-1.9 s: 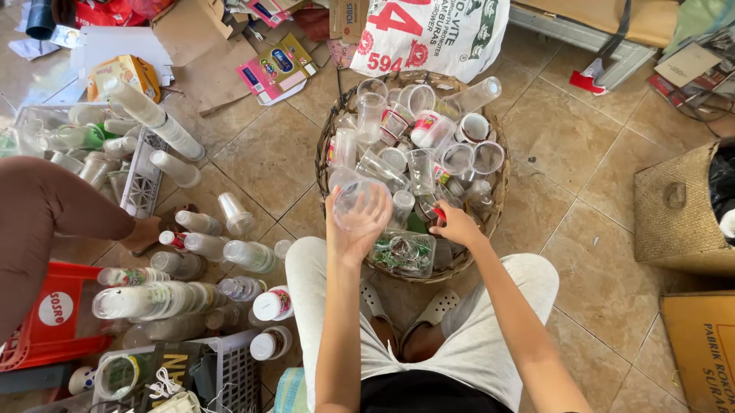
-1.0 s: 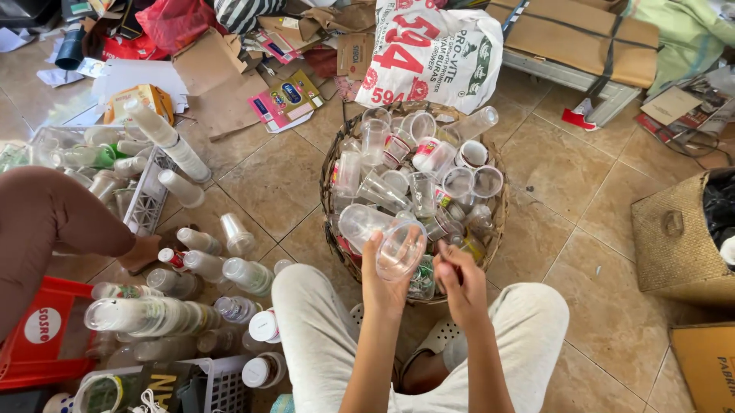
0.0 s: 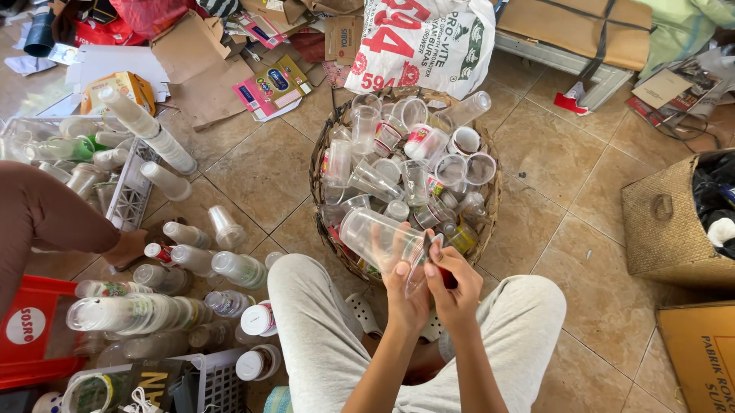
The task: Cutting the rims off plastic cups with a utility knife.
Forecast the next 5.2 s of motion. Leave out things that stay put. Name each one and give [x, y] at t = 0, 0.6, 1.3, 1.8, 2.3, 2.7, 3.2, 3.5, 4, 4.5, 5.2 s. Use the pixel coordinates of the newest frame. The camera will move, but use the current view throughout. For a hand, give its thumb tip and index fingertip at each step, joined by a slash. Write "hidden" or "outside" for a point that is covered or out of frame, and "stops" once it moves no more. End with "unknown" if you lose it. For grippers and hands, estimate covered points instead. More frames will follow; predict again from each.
clear plastic cup: [384, 243] [384, 233] [392, 236] [389, 244] [387, 243] [375, 245] [375, 240] [379, 238] [372, 240] [326, 245] [360, 245]
red utility knife: [442, 272] [428, 271] [436, 275] [433, 272] [424, 267] [433, 265] [430, 262] [423, 270] [430, 256] [418, 272] [434, 259]
left hand: [404, 268]/[379, 228] [406, 253]/[372, 225] [402, 249]/[383, 221] [404, 254]/[385, 231] [398, 249]/[393, 229] [390, 255]/[365, 234] [383, 246]/[391, 228] [372, 233]/[398, 226] [363, 241]/[378, 230] [314, 245]/[330, 232] [344, 242]/[370, 229]
right hand: [429, 262]/[424, 258] [413, 263]/[410, 252] [417, 267]/[415, 252] [416, 262]/[413, 248] [408, 258]/[406, 244] [416, 256]/[414, 241] [411, 251]/[412, 240] [403, 265]/[402, 254] [413, 250]/[409, 237] [410, 270]/[407, 267] [415, 257]/[417, 262]

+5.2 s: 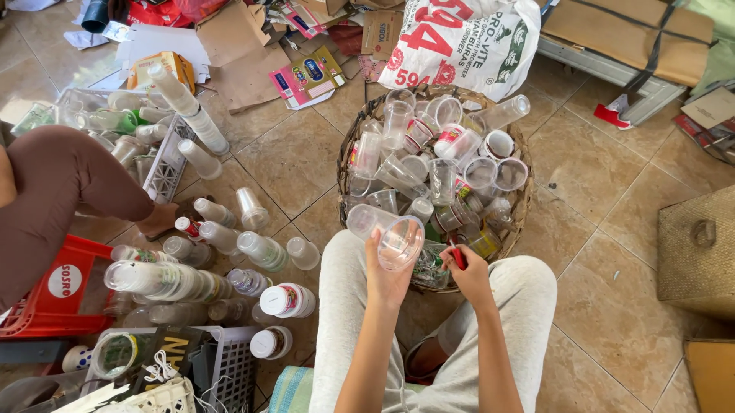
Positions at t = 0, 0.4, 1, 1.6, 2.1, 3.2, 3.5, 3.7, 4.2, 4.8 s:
clear plastic cup: [386, 234] [399, 232] [401, 238] [397, 234] [391, 232] [419, 240] [414, 238] [418, 240] [417, 238] [410, 239]
red utility knife: [458, 257] [463, 272] [468, 266] [465, 267] [461, 273] [452, 285] [461, 275] [456, 284] [461, 274] [460, 279]
left hand: [372, 229]/[398, 220] [430, 247]/[382, 222] [439, 247]/[367, 232] [436, 249]/[367, 223] [389, 224]/[402, 219] [421, 233]/[439, 239] [435, 239]/[432, 230] [427, 242]/[429, 235] [435, 246]/[420, 228] [433, 250]/[409, 235]
right hand: [440, 252]/[441, 258] [437, 263]/[439, 253] [441, 256]/[451, 250] [434, 259]/[452, 258] [427, 274]/[448, 270] [428, 280]/[431, 283] [444, 259]/[442, 263] [434, 275]/[434, 278] [442, 263]/[438, 266] [440, 269]/[439, 273]

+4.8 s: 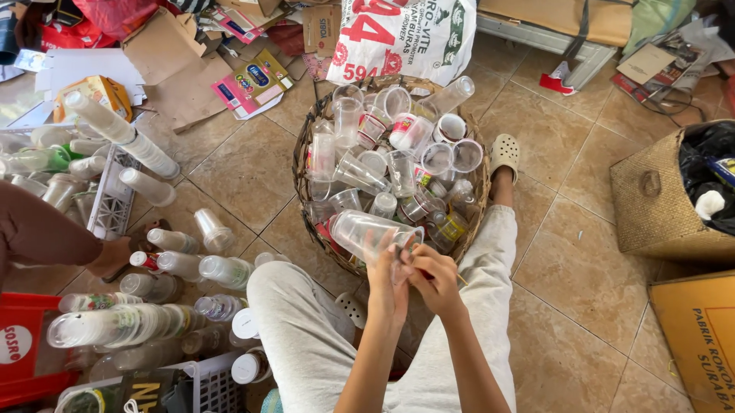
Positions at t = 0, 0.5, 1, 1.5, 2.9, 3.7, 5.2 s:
clear plastic cup: [373, 239] [379, 238] [378, 239] [374, 238] [359, 233] [353, 233] [349, 242]
red utility knife: [425, 272] [436, 261] [436, 270] [427, 267] [431, 262] [428, 262] [424, 258]
left hand: [396, 247]/[373, 234] [408, 248]/[373, 229] [403, 250]/[374, 225] [394, 250]/[370, 225] [352, 235]/[364, 231] [347, 234]/[369, 226] [321, 231]/[354, 221]
right hand: [404, 265]/[405, 269] [421, 253]/[414, 251] [411, 262]/[413, 260] [402, 258]/[404, 257] [409, 252]/[402, 245] [406, 256]/[396, 242] [410, 258]/[407, 248]

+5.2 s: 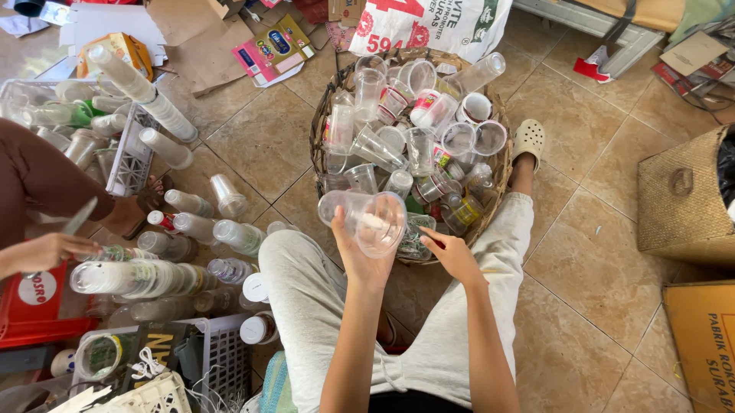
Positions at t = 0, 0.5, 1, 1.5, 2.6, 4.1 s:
clear plastic cup: [364, 219] [369, 211] [386, 213] [396, 210] [360, 209] [364, 214]
red utility knife: [438, 242] [442, 234] [433, 265] [431, 261] [460, 252] [443, 233]
left hand: [337, 207]/[370, 199] [361, 221]/[381, 193] [379, 214]/[403, 204] [413, 229]/[386, 200] [367, 211]/[355, 201] [337, 206]/[374, 199]
right hand: [424, 241]/[422, 231] [422, 236]/[436, 237] [410, 263]/[407, 247] [411, 250]/[409, 239] [469, 214]/[463, 203] [422, 227]/[429, 238]

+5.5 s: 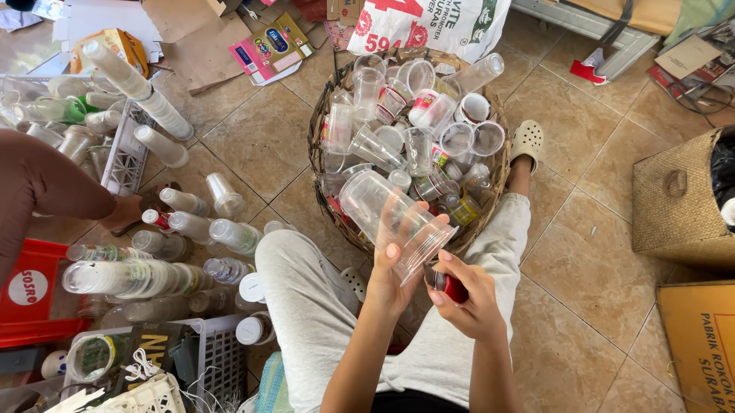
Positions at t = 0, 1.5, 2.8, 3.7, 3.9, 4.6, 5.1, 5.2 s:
clear plastic cup: [393, 220] [357, 219] [390, 216] [396, 224] [395, 223] [390, 226] stops
red utility knife: [452, 287] [440, 236] [434, 272] [458, 260] [449, 273] [436, 264] [432, 273] [433, 266]
left hand: [398, 252]/[396, 192] [358, 233]/[348, 199] [390, 236]/[380, 197] [436, 247]/[382, 207] [426, 249]/[382, 208] [435, 249]/[369, 207] [443, 256]/[369, 205] [433, 257]/[381, 201]
right hand: [428, 295]/[439, 254] [425, 234]/[430, 226] [412, 266]/[406, 248] [450, 254]/[449, 234] [431, 266]/[428, 249] [438, 258]/[441, 236] [454, 240]/[436, 222] [448, 237]/[450, 212]

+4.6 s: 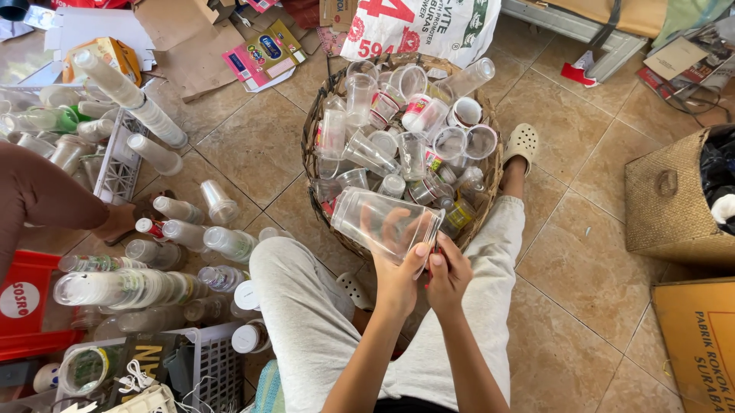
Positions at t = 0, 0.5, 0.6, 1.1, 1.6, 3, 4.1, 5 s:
clear plastic cup: [386, 226] [391, 231] [386, 230] [368, 220] [379, 223] [387, 227] [375, 206] [370, 219]
red utility knife: [433, 263] [429, 272] [430, 265] [445, 254] [437, 264] [458, 264] [459, 261] [459, 276]
left hand: [431, 248]/[364, 208] [439, 254]/[365, 205] [428, 256]/[377, 201] [345, 235]/[386, 203] [377, 241]/[383, 205] [404, 255]/[376, 204] [387, 251]/[371, 180] [428, 267]/[332, 198]
right hand: [435, 257]/[437, 235] [450, 239]/[431, 221] [444, 236]/[445, 212] [448, 246]/[444, 222] [425, 258]/[417, 236] [448, 256]/[444, 230] [442, 253]/[434, 222] [443, 270]/[427, 246]

